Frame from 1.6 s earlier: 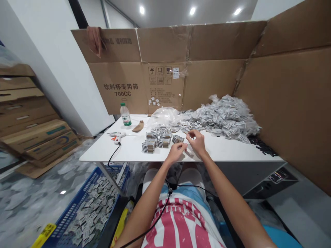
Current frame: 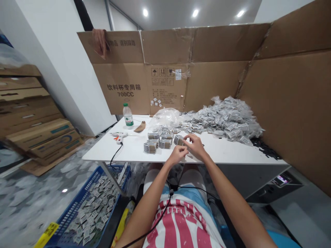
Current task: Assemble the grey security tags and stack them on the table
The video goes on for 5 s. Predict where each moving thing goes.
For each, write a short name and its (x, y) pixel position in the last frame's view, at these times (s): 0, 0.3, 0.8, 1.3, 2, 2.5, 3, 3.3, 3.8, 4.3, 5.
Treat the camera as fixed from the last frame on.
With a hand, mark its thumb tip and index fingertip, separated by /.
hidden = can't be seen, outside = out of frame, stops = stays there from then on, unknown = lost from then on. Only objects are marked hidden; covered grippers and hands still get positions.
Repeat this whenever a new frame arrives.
grey security tag: hidden hidden hidden (200, 134) (204, 141) (196, 146) (193, 150) (193, 149) (196, 150) (195, 151) (194, 152)
left hand: (189, 151)/(183, 156) (189, 151)/(183, 156) (189, 152)/(185, 157) (188, 152)/(187, 155) (191, 149)/(193, 146) (194, 150)/(193, 152) (193, 150)/(191, 152) (193, 150)/(190, 152) (194, 150)/(192, 152) (193, 152)/(190, 154) (195, 154)/(189, 158)
right hand: (184, 139)/(184, 140) (183, 140)/(184, 140) (195, 135)/(193, 134) (202, 136)/(199, 135) (205, 144)/(208, 143) (196, 154)/(198, 144) (192, 158)/(195, 152) (194, 153)/(195, 152) (194, 154)/(193, 148) (198, 150)/(193, 147) (196, 151)/(191, 149)

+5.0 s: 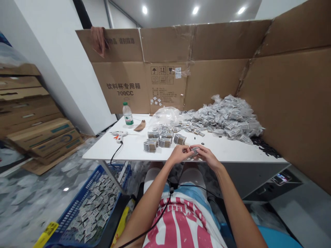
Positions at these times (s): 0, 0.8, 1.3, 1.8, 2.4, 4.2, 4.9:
grey security tag: (194, 151) (193, 151) (191, 148) (190, 148) (189, 148) (154, 141) (155, 140)
left hand: (194, 152)/(189, 156) (195, 153)/(192, 154) (192, 149)/(188, 153) (192, 150)/(192, 152) (190, 148)/(191, 150) (187, 153)/(190, 147) (187, 153)/(190, 150)
right hand: (196, 150)/(191, 148) (194, 148)/(190, 146) (192, 153)/(190, 149) (193, 152)/(191, 149) (191, 153)/(193, 152) (155, 139)/(157, 139) (157, 140)/(157, 140)

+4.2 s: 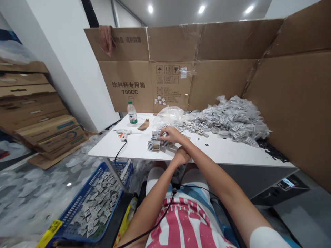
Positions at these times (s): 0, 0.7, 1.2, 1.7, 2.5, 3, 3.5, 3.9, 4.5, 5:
grey security tag: hidden hidden hidden hidden (206, 132) (202, 143) (198, 146) (200, 149) (199, 148) (197, 146)
left hand: (191, 153)/(194, 147) (191, 153)/(194, 150) (190, 153)/(194, 150) (194, 151)/(195, 153) (197, 150)/(199, 149) (195, 148)/(197, 151) (196, 148)/(193, 153) (198, 149)/(191, 157) stops
right hand: (159, 138)/(161, 138) (161, 139)/(161, 139) (162, 139)/(162, 141) (170, 129)/(169, 131) (205, 133)/(206, 133) (203, 147)/(203, 142) (198, 153)/(199, 151) stops

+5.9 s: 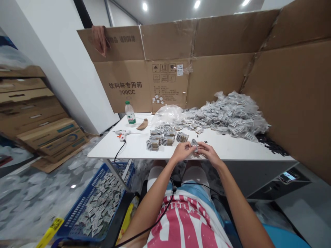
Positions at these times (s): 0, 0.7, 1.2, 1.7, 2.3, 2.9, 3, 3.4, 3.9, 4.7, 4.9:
grey security tag: (194, 144) (193, 145) (194, 138) (171, 136) (170, 138) (169, 138) (169, 137) hidden hidden hidden hidden
grey security tag: hidden hidden hidden hidden hidden hidden hidden hidden (200, 132) (204, 134) (200, 142)
left hand: (196, 147)/(191, 151) (193, 145)/(191, 150) (195, 147)/(194, 152) (194, 150)/(195, 151) (194, 152)/(194, 150) (193, 152)/(194, 150) (194, 151)/(194, 151) (195, 147)/(194, 154) (193, 148)/(198, 145) (196, 146)/(194, 152) (195, 145)/(193, 152)
right hand: (197, 150)/(194, 145) (192, 152)/(194, 150) (197, 143)/(197, 143) (174, 137)/(172, 137) (172, 139)/(170, 138) (172, 139)/(171, 139) (173, 136)/(172, 136) (199, 128)/(198, 128) (197, 133)/(201, 132) (205, 135)/(205, 129) (203, 145)/(202, 134)

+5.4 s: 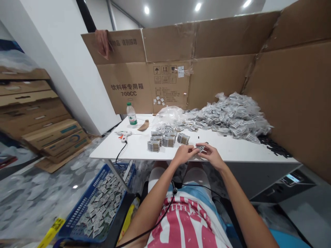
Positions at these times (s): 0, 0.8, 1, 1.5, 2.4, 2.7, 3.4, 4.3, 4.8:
left hand: (199, 150)/(193, 156) (198, 150)/(192, 157) (198, 148)/(192, 156) (199, 149)/(193, 155) (198, 150)/(190, 155) (197, 149)/(191, 155) (197, 149)/(197, 151) (196, 148)/(192, 155) (192, 150)/(193, 154)
right hand: (198, 154)/(197, 146) (199, 152)/(197, 143) (199, 151)/(198, 145) (199, 153)/(199, 144) (198, 153)/(197, 144) (198, 153)/(196, 144) (194, 158)/(193, 144) (203, 155)/(202, 155) (198, 137)/(196, 136)

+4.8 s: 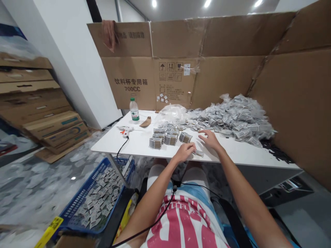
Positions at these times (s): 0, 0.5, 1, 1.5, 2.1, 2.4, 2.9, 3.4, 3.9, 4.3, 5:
grey security tag: hidden hidden (211, 134) (202, 148) (201, 146) (200, 148) (200, 148) (203, 147) (199, 147) (198, 147) (195, 148)
left hand: (194, 150)/(195, 154) (195, 147)/(199, 147) (199, 146)/(197, 147) (201, 150)/(198, 151) (199, 150)/(198, 151) (199, 149)/(198, 150) (199, 149)/(198, 150) (198, 147)/(195, 148) (199, 148)/(197, 149) (200, 150)/(198, 150) (202, 153)/(197, 150)

